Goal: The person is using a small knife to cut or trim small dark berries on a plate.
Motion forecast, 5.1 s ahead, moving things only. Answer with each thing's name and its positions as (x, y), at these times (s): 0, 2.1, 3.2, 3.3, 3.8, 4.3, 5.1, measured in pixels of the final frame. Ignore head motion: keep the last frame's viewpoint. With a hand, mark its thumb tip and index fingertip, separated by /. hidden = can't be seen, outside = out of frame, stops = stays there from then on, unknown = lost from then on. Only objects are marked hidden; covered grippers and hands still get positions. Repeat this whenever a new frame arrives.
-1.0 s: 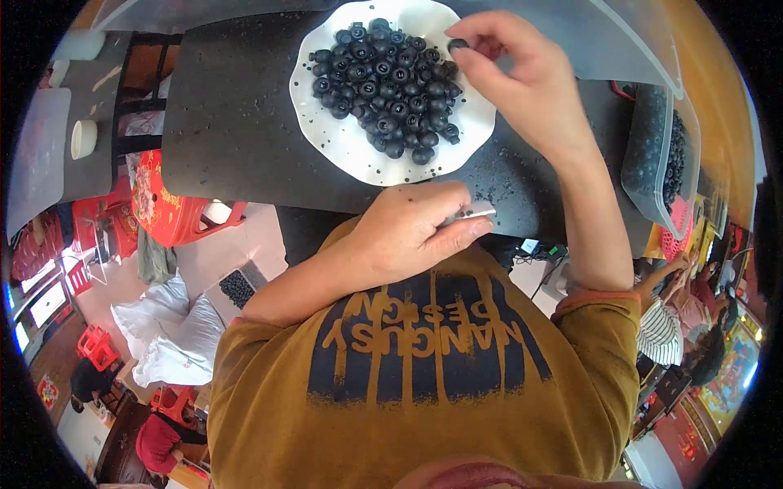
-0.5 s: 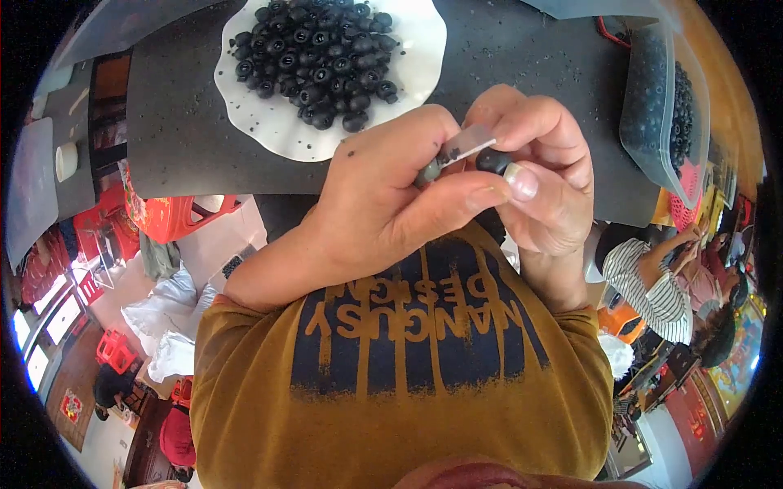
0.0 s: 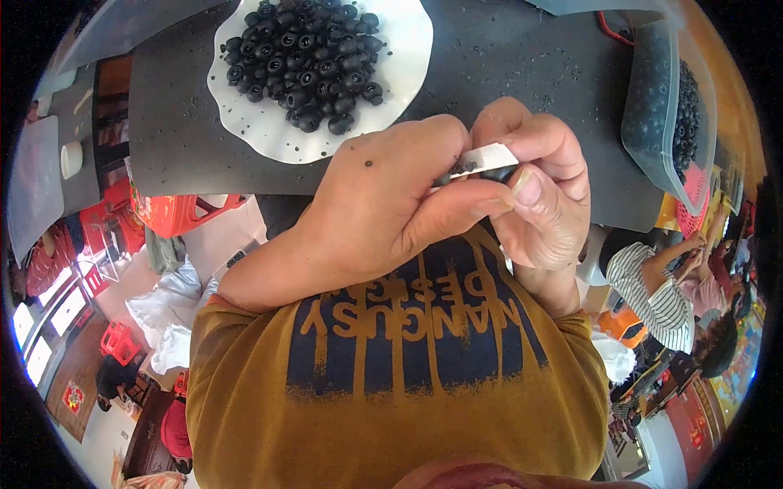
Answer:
small knife: (475, 163) (445, 172) (434, 175) (434, 176) (403, 171) (358, 142) (403, 150)
small dark berry: (499, 171) (534, 168) hidden hidden hidden hidden hidden
small dark berry: hidden hidden (221, 33) (235, 28) (329, 9) (424, 161) (452, 157)
left hand: (501, 214)/(445, 178) (481, 228)/(422, 189) (434, 203)/(403, 187) (432, 206)/(402, 189) (411, 214)/(387, 201) (404, 181)/(376, 181) (454, 187)/(421, 153)
right hand: (517, 180)/(504, 142) (566, 165)/(541, 152) (230, 23)/(223, 5) (249, 18)/(237, 1) outside (439, 110)/(433, 98) (482, 142)/(459, 129)

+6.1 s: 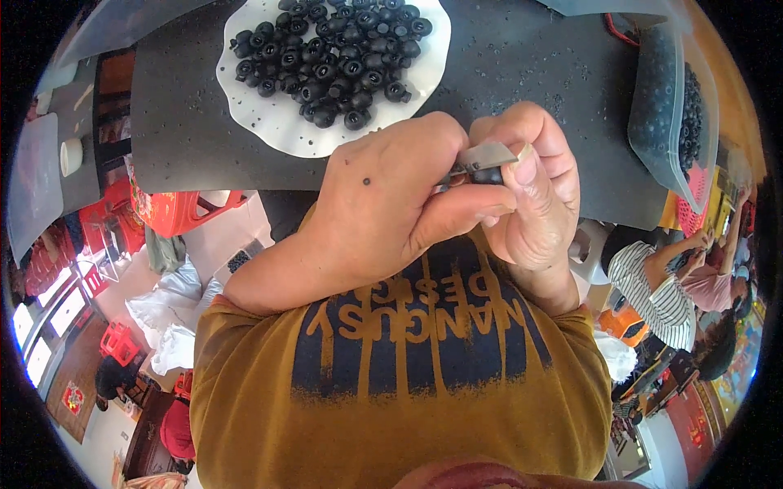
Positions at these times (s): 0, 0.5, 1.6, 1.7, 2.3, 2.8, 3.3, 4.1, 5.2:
small knife: (477, 160) (482, 180) (478, 199) (477, 192) (485, 207) (476, 185) (467, 173) (311, 199) (439, 164)
small dark berry: (488, 175) (489, 197) (484, 212) (485, 208) (483, 193) (722, 128) hidden hidden hidden
small dark berry: hidden hidden hidden hidden hidden hidden hidden (352, 76) (453, 188)
left hand: (508, 221)/(440, 177) (506, 238)/(447, 187) (501, 244)/(440, 197) (500, 242)/(438, 191) (500, 237)/(442, 190) (484, 214)/(445, 201) (471, 199)/(438, 188) (355, 212)/(354, 218) (480, 246)/(405, 181)
right hand: (519, 150)/(491, 152) (524, 168)/(497, 179) (520, 178)/(498, 189) (518, 175)/(500, 186) (517, 179)/(500, 185) (732, 138)/(729, 137) outside (369, 64)/(336, 36) (486, 182)/(452, 154)

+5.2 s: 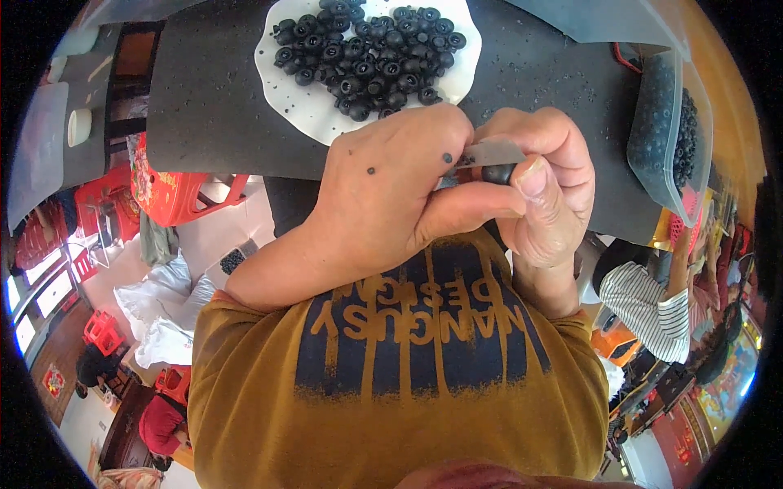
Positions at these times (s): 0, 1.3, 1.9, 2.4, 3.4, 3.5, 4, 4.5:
small knife: (482, 155) (488, 181) (486, 183) (485, 180) (427, 116) (437, 126) (475, 148) (485, 168)
small dark berry: (499, 172) (485, 194) (716, 143) hidden hidden hidden hidden hidden
small dark berry: hidden hidden hidden hidden (487, 126) (495, 136) (500, 167) (491, 181)
left hand: (514, 227)/(447, 169) (508, 225)/(445, 171) (492, 218)/(455, 197) (483, 202)/(451, 187) (469, 149)/(441, 153) (482, 162)/(448, 156) (513, 211)/(456, 168) (509, 228)/(447, 180)
right hand: (527, 168)/(499, 144) (521, 187)/(497, 168) (718, 147)/(712, 142) (488, 45)/(487, 24) (503, 167)/(472, 90) (520, 165)/(472, 99) (527, 159)/(506, 145) (521, 169)/(505, 169)

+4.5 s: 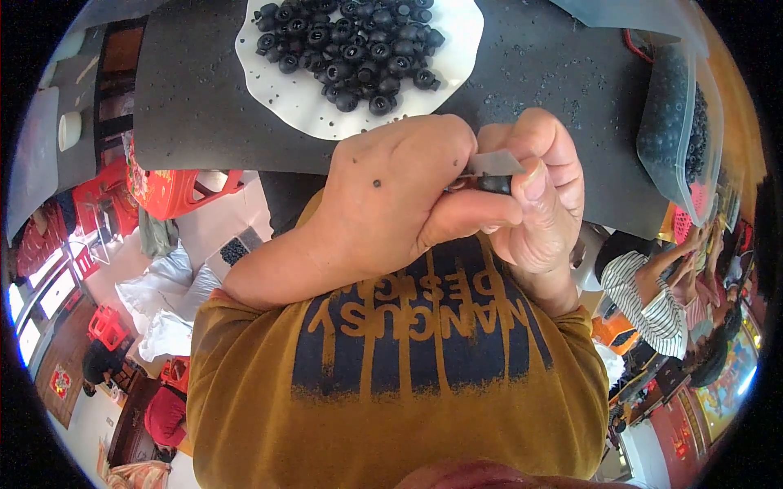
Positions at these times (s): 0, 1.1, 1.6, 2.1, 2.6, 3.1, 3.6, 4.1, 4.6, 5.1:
small knife: (487, 166) (496, 196) (507, 194) (497, 158) (493, 165) (382, 146) (437, 102) (473, 135) (493, 166) (495, 172)
small dark berry: (494, 183) (498, 212) (577, 168) hidden hidden hidden hidden hidden hidden hidden
small dark berry: hidden hidden hidden hidden outside (460, 40) (509, 139) (542, 157) (510, 182) (498, 185)
left hand: (513, 235)/(444, 179) (514, 241)/(453, 194) (523, 246)/(466, 193) (498, 186)/(459, 179) (486, 190)/(456, 176) (438, 151)/(423, 160) (481, 132)/(458, 149) (514, 180)/(478, 157) (515, 233)/(463, 178) (511, 228)/(454, 183)
right hand: (530, 172)/(510, 169) (535, 193)/(512, 194) (615, 176)/(606, 167) (673, 82)/(682, 74) (432, 2)/outside (466, 63)/(468, 26) (510, 169)/(505, 117) (573, 171)/(528, 127) (536, 180)/(515, 162) (533, 162)/(503, 166)

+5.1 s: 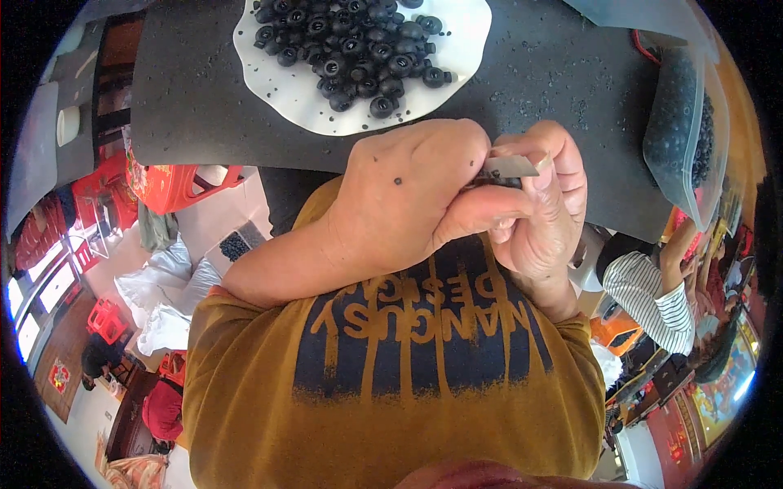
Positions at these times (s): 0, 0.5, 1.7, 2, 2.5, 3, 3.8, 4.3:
small knife: (504, 167) (502, 193) (512, 195) (498, 169) (498, 170) (498, 166) (553, 125) (548, 172)
small dark berry: (508, 182) (504, 206) (532, 188) (728, 177) hidden hidden hidden hidden
small dark berry: hidden hidden hidden hidden hidden outside (601, 162) (582, 198)
left hand: (519, 227)/(460, 178) (522, 238)/(466, 186) (522, 240)/(472, 195) (521, 202)/(465, 182) (507, 201)/(474, 178) (503, 198)/(469, 175) (580, 169)/(536, 156) (570, 243)/(513, 187)
right hand: (545, 158)/(512, 162) (545, 185)/(522, 184) (584, 187)/(560, 179) (737, 193)/(725, 182) outside outside (638, 169)/(599, 137) (621, 218)/(584, 175)

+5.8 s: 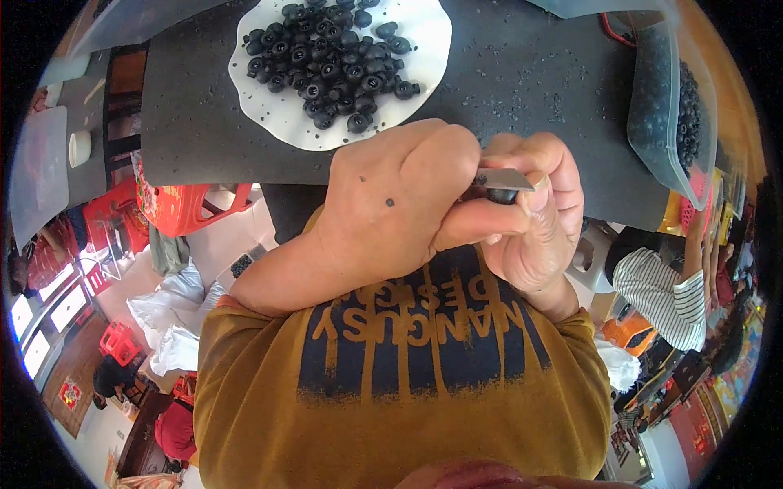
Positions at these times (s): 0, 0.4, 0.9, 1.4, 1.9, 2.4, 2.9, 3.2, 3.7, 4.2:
small knife: (499, 180) (497, 178) (499, 175) (501, 193) (437, 141) (443, 148) (437, 152) (441, 149) (410, 132) (399, 123)
small dark berry: (502, 194) (499, 196) (498, 189) (498, 179) (588, 131) hidden hidden hidden hidden hidden
small dark berry: hidden hidden hidden hidden hidden hidden hidden outside (418, 45) (436, 126)
left hand: (507, 236)/(454, 175) (512, 242)/(457, 170) (515, 231)/(449, 166) (514, 244)/(443, 186) (448, 164)/(416, 172) (451, 175)/(418, 175) (441, 183)/(417, 171) (448, 179)/(418, 170) (418, 160)/(405, 183) (431, 146)/(417, 152)
right hand: (539, 187)/(498, 172) (538, 188)/(496, 173) (537, 184)/(495, 168) (532, 177)/(491, 163) (613, 145)/(589, 113) outside outside outside (425, 65)/(412, 34) (458, 162)/(422, 101)

